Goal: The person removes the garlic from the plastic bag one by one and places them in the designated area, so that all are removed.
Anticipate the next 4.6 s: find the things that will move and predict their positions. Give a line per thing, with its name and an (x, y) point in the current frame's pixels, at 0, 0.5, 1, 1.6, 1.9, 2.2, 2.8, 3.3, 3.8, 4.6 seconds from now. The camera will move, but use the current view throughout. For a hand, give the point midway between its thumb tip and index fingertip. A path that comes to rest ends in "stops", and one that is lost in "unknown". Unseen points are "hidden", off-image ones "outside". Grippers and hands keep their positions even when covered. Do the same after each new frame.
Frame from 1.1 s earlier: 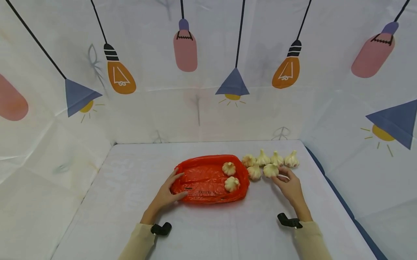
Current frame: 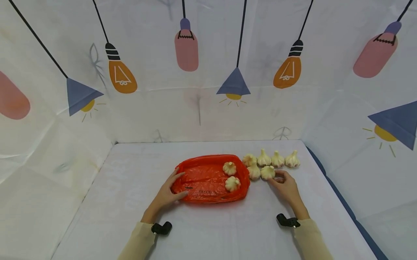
right hand: (274, 177) (275, 177) (280, 174) (269, 168) (258, 168) (249, 169) (233, 173) (227, 175) (231, 180) (230, 182)

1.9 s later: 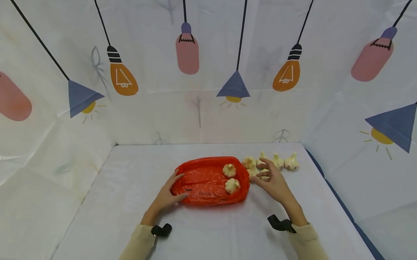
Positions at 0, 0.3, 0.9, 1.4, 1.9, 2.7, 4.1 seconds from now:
white garlic bulb: (233, 186) (233, 186) (233, 186) (231, 186) (231, 186) (231, 186) (211, 179)
right hand: (258, 170) (249, 170) (233, 175) (227, 177) (231, 182) (230, 184) (206, 169)

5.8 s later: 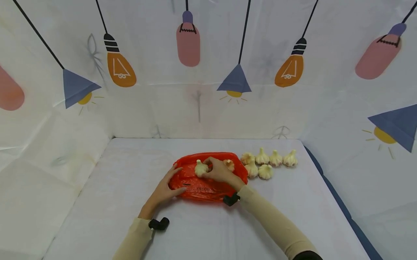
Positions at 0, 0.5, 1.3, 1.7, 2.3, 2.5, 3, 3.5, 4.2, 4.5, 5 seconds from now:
white garlic bulb: (201, 169) (203, 166) (213, 161) (219, 159) (234, 160) (243, 158) (259, 160) (269, 163) (279, 163) (281, 166) (283, 170)
right hand: (202, 171) (205, 168) (214, 163) (222, 162) (238, 163) (248, 161) (264, 163) (274, 167) (285, 168) (288, 169) (288, 172)

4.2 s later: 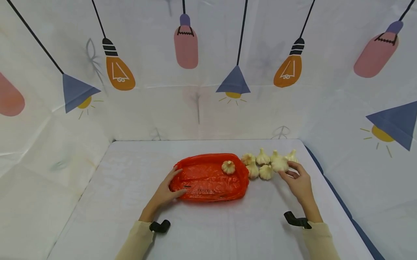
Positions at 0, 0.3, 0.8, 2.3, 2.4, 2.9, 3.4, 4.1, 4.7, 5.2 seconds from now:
white garlic bulb: (280, 164) (282, 166) (283, 170) stops
white garlic bulb: (228, 167) (228, 167) (228, 167) (228, 167) (228, 167) (228, 167) (228, 167) (228, 167) (223, 167) (212, 169)
right hand: (286, 168) (289, 169) (289, 172) (288, 174) (288, 175) (289, 176) (283, 168) (237, 161) (221, 163) (211, 167)

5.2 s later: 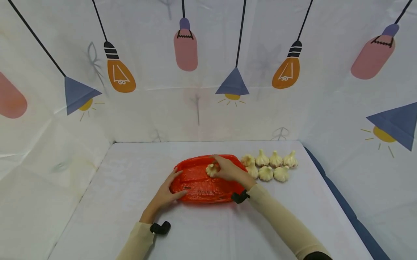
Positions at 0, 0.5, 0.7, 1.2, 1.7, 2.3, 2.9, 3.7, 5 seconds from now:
white garlic bulb: (212, 170) (211, 172) (210, 172) (208, 173) (209, 171) (214, 165) (228, 154) (245, 149) (299, 160)
right hand: (211, 168) (210, 174) (210, 175) (212, 173) (209, 173) (214, 168) (229, 155) (248, 151) (304, 161)

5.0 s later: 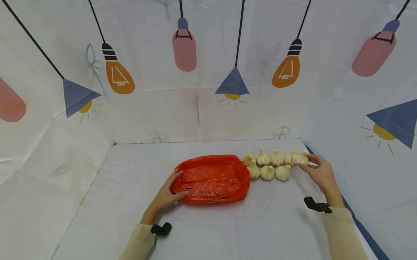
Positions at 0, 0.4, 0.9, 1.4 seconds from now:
white garlic bulb: (300, 159) (300, 169) (298, 172) (298, 172)
right hand: (305, 160) (305, 170) (303, 174) (304, 175)

